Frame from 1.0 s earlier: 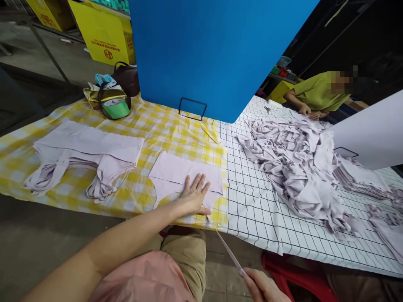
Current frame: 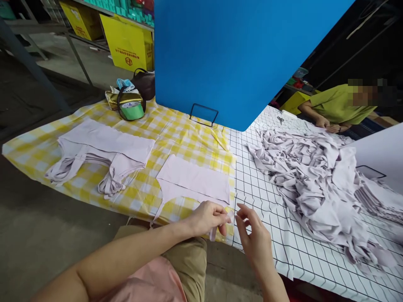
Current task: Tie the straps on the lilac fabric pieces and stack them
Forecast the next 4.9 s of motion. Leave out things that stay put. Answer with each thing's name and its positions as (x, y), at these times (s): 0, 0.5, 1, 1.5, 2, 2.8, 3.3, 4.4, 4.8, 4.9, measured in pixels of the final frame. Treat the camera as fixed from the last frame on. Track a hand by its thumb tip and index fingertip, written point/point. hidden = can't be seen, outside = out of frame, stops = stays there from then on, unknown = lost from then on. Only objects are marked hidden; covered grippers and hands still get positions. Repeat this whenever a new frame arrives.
left hand: (235, 218)/(230, 226) (207, 197)/(212, 197) (208, 192)/(208, 193) (208, 191)/(210, 192) (208, 190)/(209, 192) (206, 198)/(209, 194) (200, 196)/(209, 195) (176, 203)/(183, 181) stops
right hand: (238, 216)/(235, 207) (229, 209)/(222, 207) (218, 195)/(211, 194) (217, 193)/(210, 191) (215, 192)/(209, 191) (217, 206)/(217, 205) (219, 231)/(222, 222) (151, 250)/(151, 266) (193, 261)/(188, 256) (206, 249)/(203, 245)

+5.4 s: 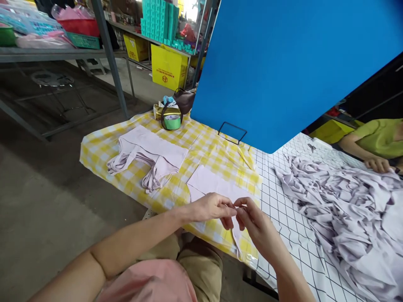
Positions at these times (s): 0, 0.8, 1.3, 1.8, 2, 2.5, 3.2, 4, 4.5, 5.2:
left hand: (241, 212)/(239, 219) (205, 195)/(207, 192) (208, 191)/(209, 192) (210, 190)/(209, 192) (209, 190)/(209, 192) stops
right hand: (238, 206)/(235, 209) (228, 205)/(222, 203) (219, 195)/(212, 193) (217, 192)/(211, 191) (216, 192)/(210, 191) (215, 189)/(210, 191) (210, 202)/(208, 199) (210, 189)/(211, 198) (210, 188)/(208, 191) (209, 185)/(211, 190)

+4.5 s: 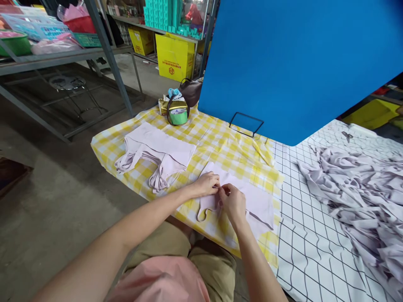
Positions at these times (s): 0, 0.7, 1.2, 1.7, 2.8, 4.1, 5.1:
left hand: (218, 189)/(218, 191) (218, 189)/(217, 191) (218, 189)/(218, 191) (218, 189)/(218, 191) (185, 194)/(180, 204) (230, 210)/(240, 195) (211, 172)/(208, 168)
right hand: (220, 188)/(219, 190) (220, 185)/(222, 190) (224, 199)/(224, 193) (205, 219)/(202, 221) (214, 221)/(214, 230) (255, 249)/(255, 248) (269, 204)/(274, 210)

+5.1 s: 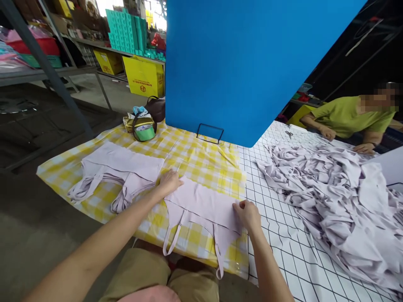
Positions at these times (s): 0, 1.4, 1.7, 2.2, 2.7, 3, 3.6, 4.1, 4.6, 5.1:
lilac camisole with straps: (203, 205) (224, 155) (195, 219) (191, 235) (104, 226) (109, 178) (133, 169) (120, 164) stops
left hand: (182, 183)/(179, 180) (182, 133)/(181, 138) (152, 211)/(161, 214) (145, 233)/(156, 237) (18, 179)/(32, 182) (61, 148)/(66, 152) (108, 145)/(106, 150) (144, 175)/(149, 164) (172, 198)/(177, 185) (194, 201)/(200, 189)
right hand: (237, 204)/(241, 208) (276, 168)/(277, 174) (241, 242)/(237, 240) (237, 263)/(232, 263) (155, 233)/(142, 237) (146, 172)/(149, 181) (163, 160)/(164, 164) (168, 210)/(163, 213) (176, 210)/(167, 208) (250, 182)/(247, 175)

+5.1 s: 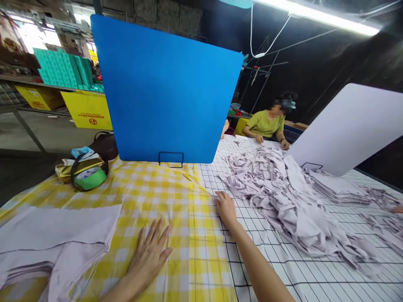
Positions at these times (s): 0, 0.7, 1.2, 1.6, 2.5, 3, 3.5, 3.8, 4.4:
lilac camisole with straps: hidden (234, 187) (196, 265) (174, 269) (174, 260) (174, 252) (172, 234) (166, 251) (164, 286)
left hand: (167, 246)/(171, 226) (171, 238)/(172, 220) (186, 236)/(196, 238) (136, 240)/(132, 222) (156, 212)/(162, 216) (159, 200)/(167, 200) (152, 173)/(164, 171) (147, 163)/(157, 162) (138, 177)/(147, 175)
right hand: (217, 198)/(214, 192) (249, 170)/(248, 173) (217, 182)/(221, 187) (200, 233)/(196, 233) (216, 249)/(208, 250) (199, 262)/(188, 266) (229, 237)/(219, 243) (218, 243)/(216, 247) (225, 247)/(231, 247)

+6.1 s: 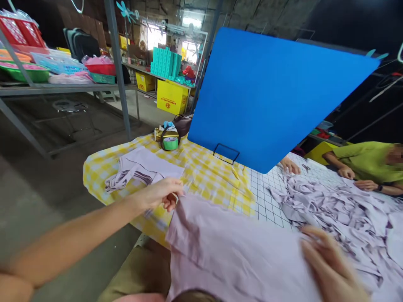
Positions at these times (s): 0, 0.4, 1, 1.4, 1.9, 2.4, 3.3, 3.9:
lilac camisole with straps: (236, 256) (209, 227) (212, 214) (212, 214) (212, 214) (212, 214) (211, 215) (216, 215)
left hand: (184, 193)/(179, 192) (190, 195)/(190, 193) (191, 190)/(196, 180) (203, 210)/(204, 195) (226, 225)/(231, 214) (197, 206)/(198, 193) (231, 254)/(234, 232) (229, 253)/(234, 233)

